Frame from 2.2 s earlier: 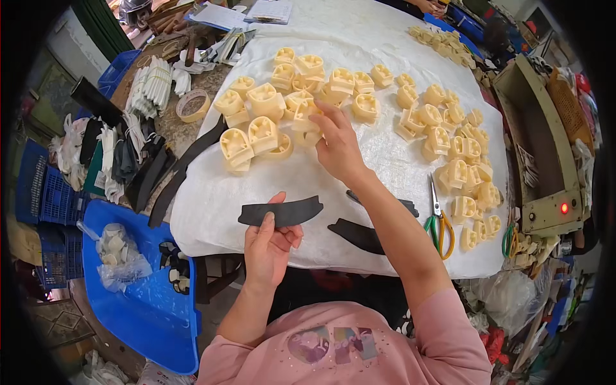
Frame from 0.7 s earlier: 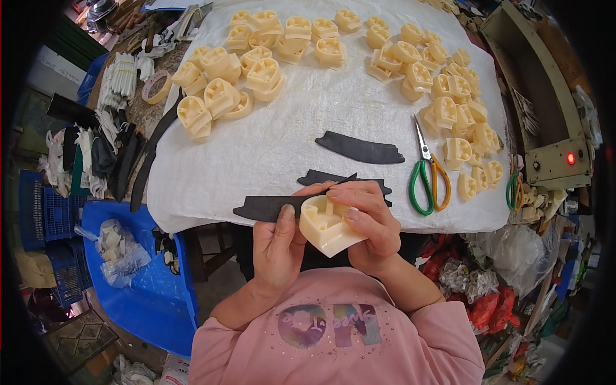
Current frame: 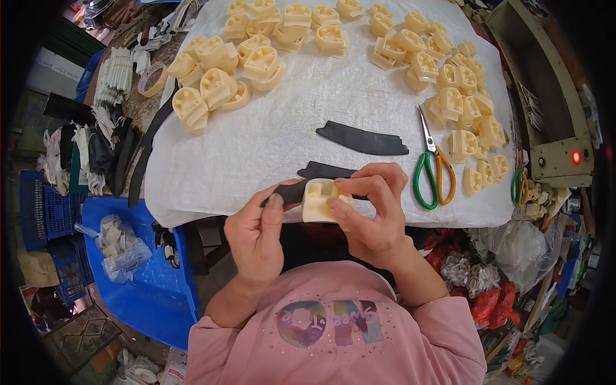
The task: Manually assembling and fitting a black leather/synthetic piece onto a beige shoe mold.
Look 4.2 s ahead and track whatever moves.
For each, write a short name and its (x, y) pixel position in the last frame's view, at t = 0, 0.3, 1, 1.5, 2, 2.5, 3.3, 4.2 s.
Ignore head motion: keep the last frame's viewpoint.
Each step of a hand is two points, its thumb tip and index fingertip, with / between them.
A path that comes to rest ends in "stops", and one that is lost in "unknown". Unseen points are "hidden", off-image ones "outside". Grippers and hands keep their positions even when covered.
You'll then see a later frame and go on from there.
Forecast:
beige plastic heel mold: (323, 201) (324, 196) (335, 201) (328, 215) (331, 209) (334, 211) (316, 207) (312, 202)
black leather strip: (292, 193) (307, 193) (318, 200) (317, 200) (316, 200) (321, 200) (298, 187) (310, 188)
left hand: (275, 194)/(290, 178) (297, 197)/(307, 184) (311, 206)/(312, 188) (328, 211)/(316, 211) (314, 210)/(309, 204) (315, 202)/(319, 198) (319, 227)/(309, 225) (301, 219)/(311, 212)
right hand: (340, 217)/(329, 203) (350, 216)/(332, 199) (345, 215)/(338, 195) (344, 227)/(330, 211) (343, 220)/(334, 200) (350, 220)/(338, 204) (335, 235)/(326, 210) (378, 244)/(369, 223)

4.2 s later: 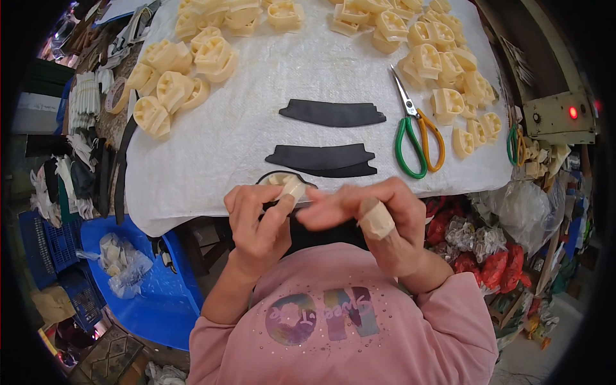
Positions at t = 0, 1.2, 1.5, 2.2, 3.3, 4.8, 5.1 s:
beige plastic heel mold: (288, 188) (320, 206) (314, 201) (315, 190) (309, 199) (306, 191) (301, 189)
black leather strip: (284, 173) (316, 181) (308, 180) (332, 175) (294, 176) (289, 188) (315, 201)
left hand: (280, 207)/(286, 198) (304, 216)/(311, 216) (312, 223)/(314, 223) (313, 195)/(304, 187) (301, 195)/(316, 155) (278, 220)/(273, 142) (325, 208)/(290, 156)
right hand: (356, 227)/(346, 204) (335, 199)/(315, 160) (324, 222)/(302, 164) (323, 188)/(322, 176) (310, 220)/(313, 159) (306, 211)/(319, 156) (324, 185)/(320, 157)

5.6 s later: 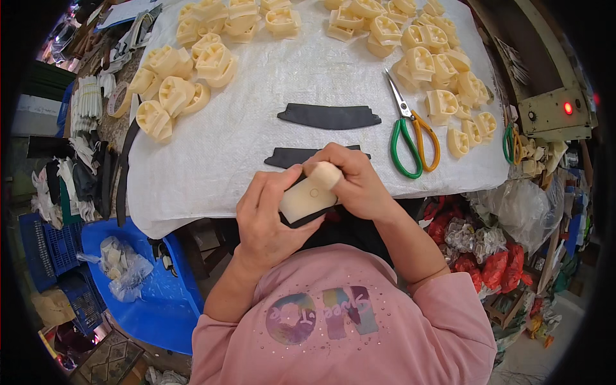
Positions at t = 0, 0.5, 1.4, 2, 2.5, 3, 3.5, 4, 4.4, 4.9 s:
beige plastic heel mold: (307, 198) (296, 187) (327, 204) (323, 212) (311, 208) (308, 203) (259, 197) (161, 251) hidden hidden
black leather strip: (310, 218) (300, 160) (311, 197) (340, 219) (328, 216) (326, 207) (275, 194) (159, 245) hidden hidden
left hand: (313, 208)/(298, 169) (311, 184)/(280, 168) (311, 215)/(306, 210) (311, 215)/(310, 214) (298, 213)/(296, 214) (297, 213)/(294, 207) (244, 204)/(242, 197) (170, 260)/(167, 256) (160, 226)/(156, 216) (285, 192)/(291, 186)
right hand: (311, 177)/(305, 170) (304, 182)/(304, 148) (325, 175)/(315, 183) (320, 172)/(300, 190) (335, 221)/(317, 202) (326, 203)/(316, 197) (320, 178)/(314, 166) (324, 169)/(323, 161) (329, 162)/(326, 157) (320, 179)/(322, 172)

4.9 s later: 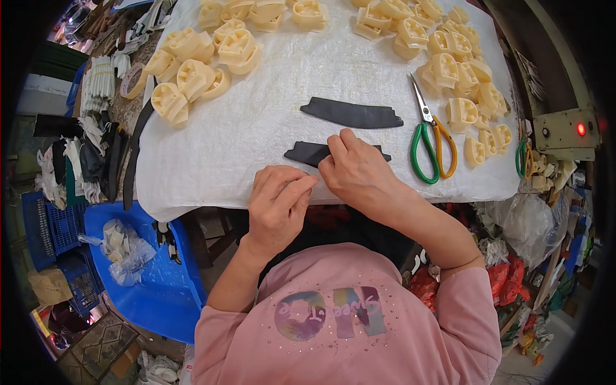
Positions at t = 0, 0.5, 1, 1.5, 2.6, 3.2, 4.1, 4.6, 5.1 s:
black leather strip: (317, 152) (320, 147) (479, 108) (266, 162) (241, 104) (237, 116) (282, 182) (285, 176) (302, 176)
beige plastic heel mold: (237, 47) (237, 47) (237, 47) (237, 47) (275, 66) (339, 51) (326, 207) (320, 185) (317, 178)
beige plastic heel mold: (244, 64) (244, 64) (244, 64) (244, 64) (275, 84) stops
left hand: (302, 187)/(310, 181) (335, 192)/(344, 182) (337, 186)/(347, 167) (237, 151)/(257, 130) (222, 110)/(247, 83) (220, 119)/(239, 95) (271, 189)/(306, 159) (266, 185)/(290, 155) (289, 177)/(304, 164)
right hand: (338, 176)/(340, 169) (347, 160)/(342, 157) (489, 120)/(481, 107) (284, 134)/(271, 107) (304, 79)/(282, 67) (347, 54)/(344, 34) (335, 196)/(342, 194) (333, 185)/(331, 173) (343, 193)/(328, 177)

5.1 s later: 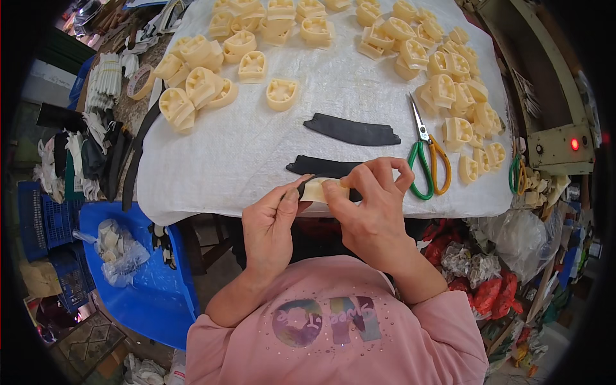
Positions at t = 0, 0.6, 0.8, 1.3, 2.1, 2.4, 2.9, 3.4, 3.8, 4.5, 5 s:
black leather strip: (302, 189) (309, 188) (308, 187) (309, 190) (324, 194) (322, 191) (322, 191) (321, 193) (321, 192) (318, 187) (306, 200)
beige plastic heel mold: (319, 191) (329, 184) (325, 196) (317, 203) (330, 196) (328, 193) (330, 189) (330, 192) (329, 191) (331, 185) (320, 206)
bunch of black leather strips: (115, 166) (115, 166) (115, 166) (115, 166) (115, 166) (115, 166) (118, 151) (125, 150) (95, 145) (146, 104) (134, 121)
left hand: (292, 189)/(305, 177) (295, 196)/(301, 169) (296, 201)/(324, 170) (315, 202)/(330, 185) (129, 168)/(112, 155) (130, 164)/(114, 147) (127, 161)/(120, 156) (127, 164)/(118, 162) (105, 147)/(99, 148) (152, 124)/(144, 107) (312, 218)/(304, 208)
right hand: (342, 207)/(329, 190) (345, 194)/(331, 181) (337, 207)/(326, 191) (331, 212)/(319, 197) (341, 201)/(341, 180) (340, 200)/(337, 177) (340, 198)/(340, 174) (339, 200)/(339, 177) (340, 199)/(340, 175) (337, 198)/(340, 175) (324, 220)/(321, 199)

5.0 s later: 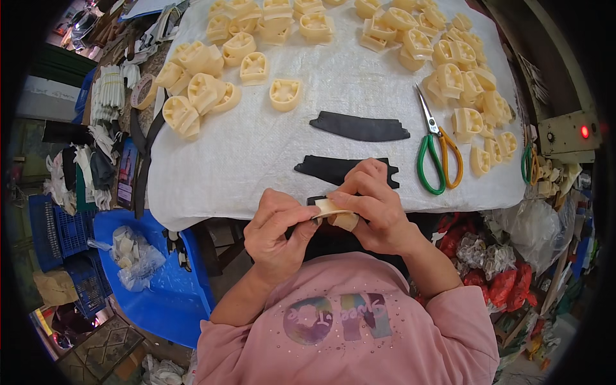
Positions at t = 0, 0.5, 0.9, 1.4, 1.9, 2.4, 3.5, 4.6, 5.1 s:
black leather strip: (316, 201) (315, 212) (311, 194) (349, 201) (332, 191) (345, 200) (348, 200) (327, 193) (331, 208)
beige plastic heel mold: (329, 209) (328, 219) (326, 211) (332, 226) (333, 210) (342, 220) (343, 208) (333, 217) (339, 228)
left hand: (322, 220)/(314, 209) (325, 222)/(313, 220) (317, 225)/(315, 223) (322, 239)/(322, 243) (331, 231)/(334, 230) (329, 232)/(328, 234) (342, 215)/(333, 209) (321, 210)/(325, 175) (320, 215)/(323, 165)
right hand: (335, 220)/(330, 200) (337, 225)/(325, 212) (335, 228)/(325, 211) (368, 211)/(356, 197) (366, 210)/(349, 203) (363, 218)/(348, 184) (347, 207)/(352, 197) (332, 230)/(334, 186) (333, 215)/(315, 211)

